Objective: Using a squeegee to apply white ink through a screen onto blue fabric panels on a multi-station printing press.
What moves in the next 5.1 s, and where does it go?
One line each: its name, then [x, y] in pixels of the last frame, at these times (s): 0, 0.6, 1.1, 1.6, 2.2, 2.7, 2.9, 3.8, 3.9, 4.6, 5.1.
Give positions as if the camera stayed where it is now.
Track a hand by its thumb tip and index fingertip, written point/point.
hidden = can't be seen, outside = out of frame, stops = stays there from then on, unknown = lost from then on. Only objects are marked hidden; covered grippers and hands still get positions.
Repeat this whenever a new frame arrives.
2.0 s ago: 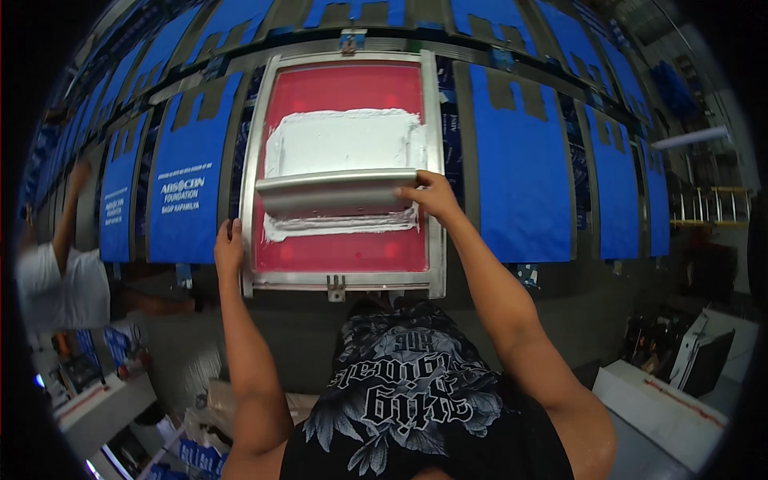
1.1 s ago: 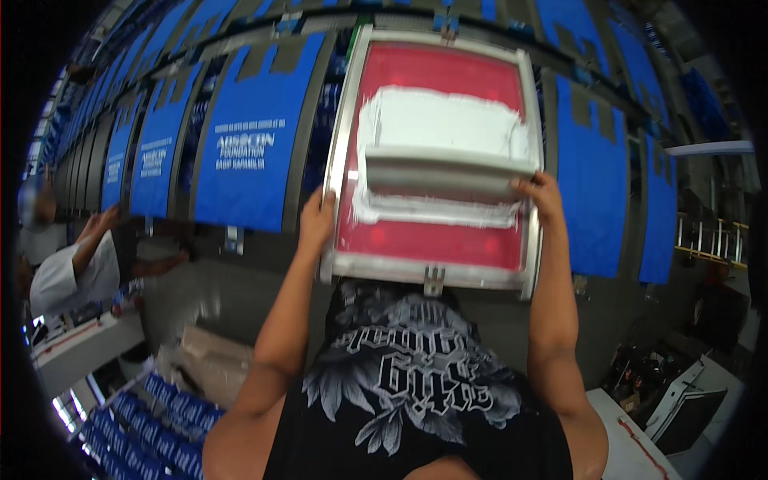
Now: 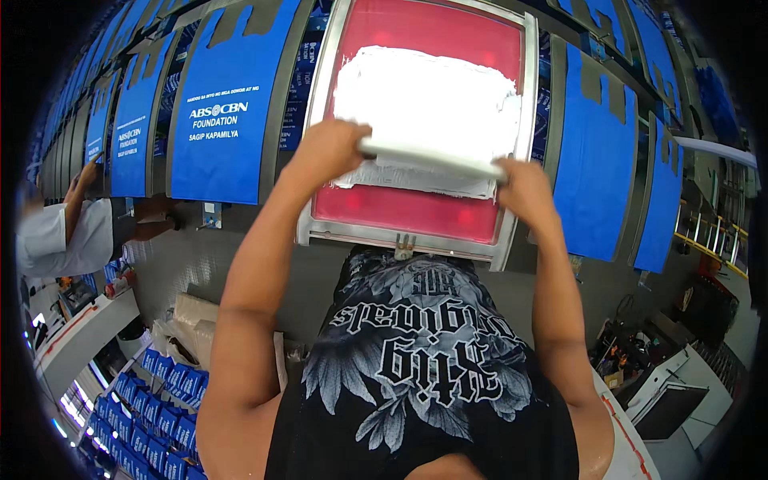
metal printing screen with red mesh: [425, 116] [425, 116] [425, 116] [425, 116] [425, 116] [428, 118] [422, 114] [419, 112] [443, 119] [573, 165] [569, 170]
metal-handled squeegee: [432, 162] [423, 184] [421, 190] [421, 200] [430, 40] [426, 49] [406, 148] [425, 135] [454, 145] [592, 191] [583, 188]
left hand: [360, 151]/[361, 138] [351, 184]/[359, 164] [349, 182]/[361, 166] [349, 191]/[360, 176] [374, 89]/[353, 71] [414, 261]/[408, 277] [414, 261]/[409, 279] [291, 159]/[294, 151] [312, 165]/[315, 158] [511, 189]/[495, 181] [508, 182]/[491, 174]
right hand: [509, 181]/[498, 162] [497, 201]/[485, 176] [498, 205]/[483, 180] [495, 211]/[484, 187] [513, 70]/[503, 55] [493, 71]/[476, 50] [484, 169]/[467, 141] [499, 154]/[498, 144] [530, 166]/[527, 153] [631, 208]/[629, 195] [624, 209]/[622, 196]

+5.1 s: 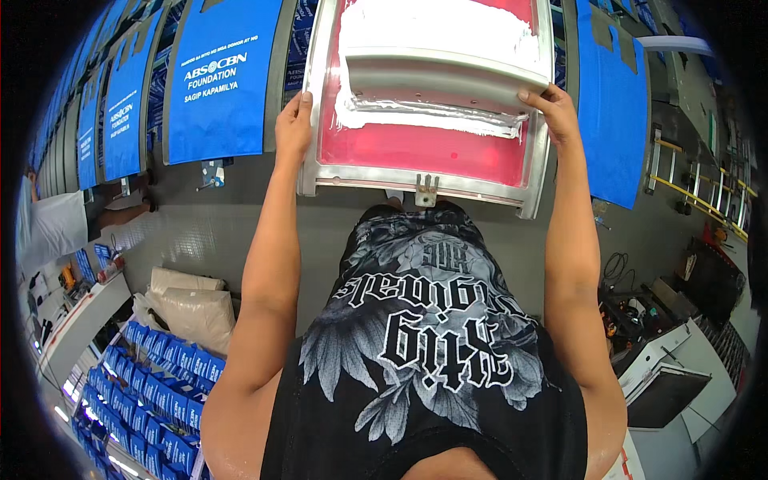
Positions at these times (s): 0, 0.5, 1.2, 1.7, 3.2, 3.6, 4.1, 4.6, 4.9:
metal printing screen with red mesh: [437, 67] [431, 62] [431, 62] [431, 62] [425, 64] [431, 52] [429, 58] [461, 61] [598, 110]
metal-handled squeegee: [444, 78] [440, 125] [435, 143] [435, 132] outside [417, 59] [430, 102] [457, 82] [596, 138]
left hand: [306, 92]/[306, 92] [368, 132]/[363, 100] [355, 145]/[365, 122] [359, 124]/[368, 109] [422, 205]/[416, 220] [435, 203]/[428, 226] [419, 199]/[397, 217] [314, 105]/[309, 106] [499, 119]/[484, 110]
right hand: [520, 94]/[522, 81] [523, 149]/[513, 125] [514, 162]/[500, 135] [514, 144]/[500, 121] [495, 4]/outside [500, 82]/[475, 57] [514, 127]/[517, 107] [536, 102]/[532, 94] [641, 168]/[638, 156]

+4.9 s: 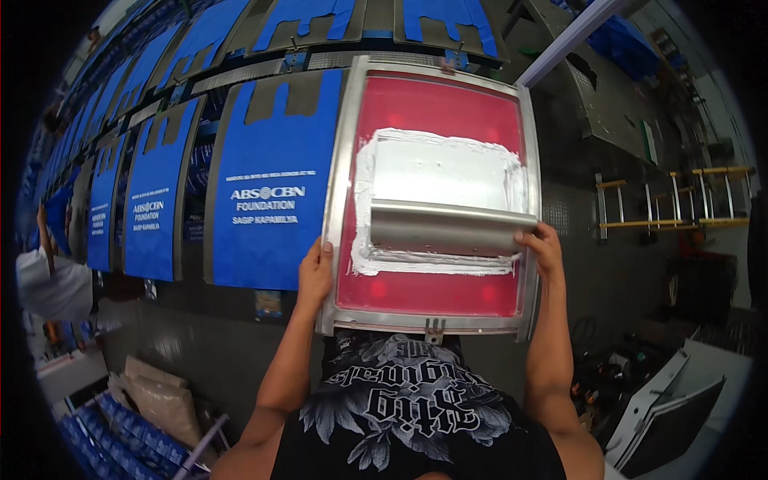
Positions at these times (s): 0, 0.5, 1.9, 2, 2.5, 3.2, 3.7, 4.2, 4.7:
metal printing screen with red mesh: [438, 196] [474, 210] [487, 193] [487, 193] [487, 193] [487, 193] [487, 193] [456, 202] [465, 196]
metal-handled squeegee: [451, 226] [475, 209] [472, 224] [474, 243] [475, 172] [479, 268] [466, 141] [447, 132] [460, 253]
left hand: [328, 243]/[327, 235] [358, 240]/[352, 239] [416, 229]/[423, 209] [413, 253]/[421, 232] [421, 186]/[415, 173] [422, 269]/[428, 249] [425, 141]/[413, 119] [469, 324]/[464, 338] [483, 322]/[478, 339]
right hand: [516, 237]/[514, 224] [535, 221]/[531, 210] [524, 225]/[515, 209] [529, 244]/[519, 227] [531, 189]/[518, 178] [535, 263]/[522, 246] [527, 149]/[511, 139] [505, 140]/[490, 124] [524, 257]/[507, 239]

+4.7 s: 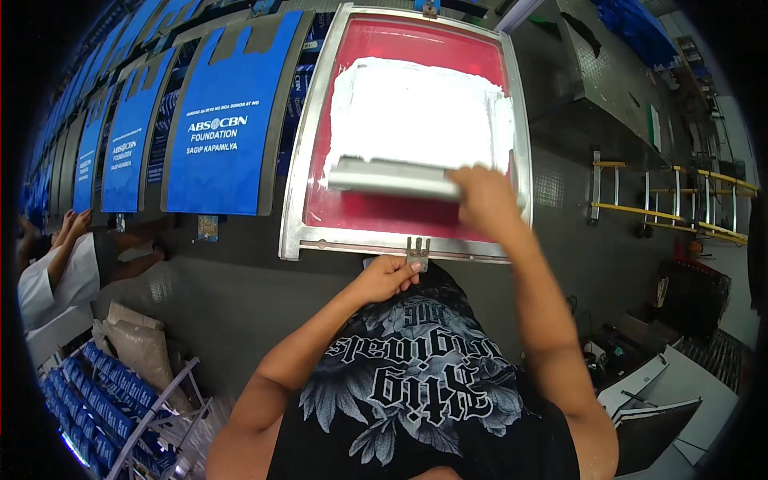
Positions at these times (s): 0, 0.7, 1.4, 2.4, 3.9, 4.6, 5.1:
metal printing screen with red mesh: [416, 127] [419, 132] [419, 132] [419, 132] [421, 131] [419, 130] [454, 152]
metal-handled squeegee: [396, 180] [410, 199] [421, 177] [431, 85] [420, 68] [423, 178] [458, 191]
left hand: [420, 264]/[415, 284] [392, 239]/[375, 211] [352, 181]/[359, 162] [374, 89]/[373, 77] [428, 270]/[424, 291] [392, 249]/[383, 258] [330, 208]/[322, 194]
right hand: [471, 193]/[453, 171] [491, 211]/[483, 195] [490, 195]/[481, 177] [495, 111]/[484, 98] [482, 84]/[464, 69] [492, 195]/[495, 178] [524, 205]/[522, 192]

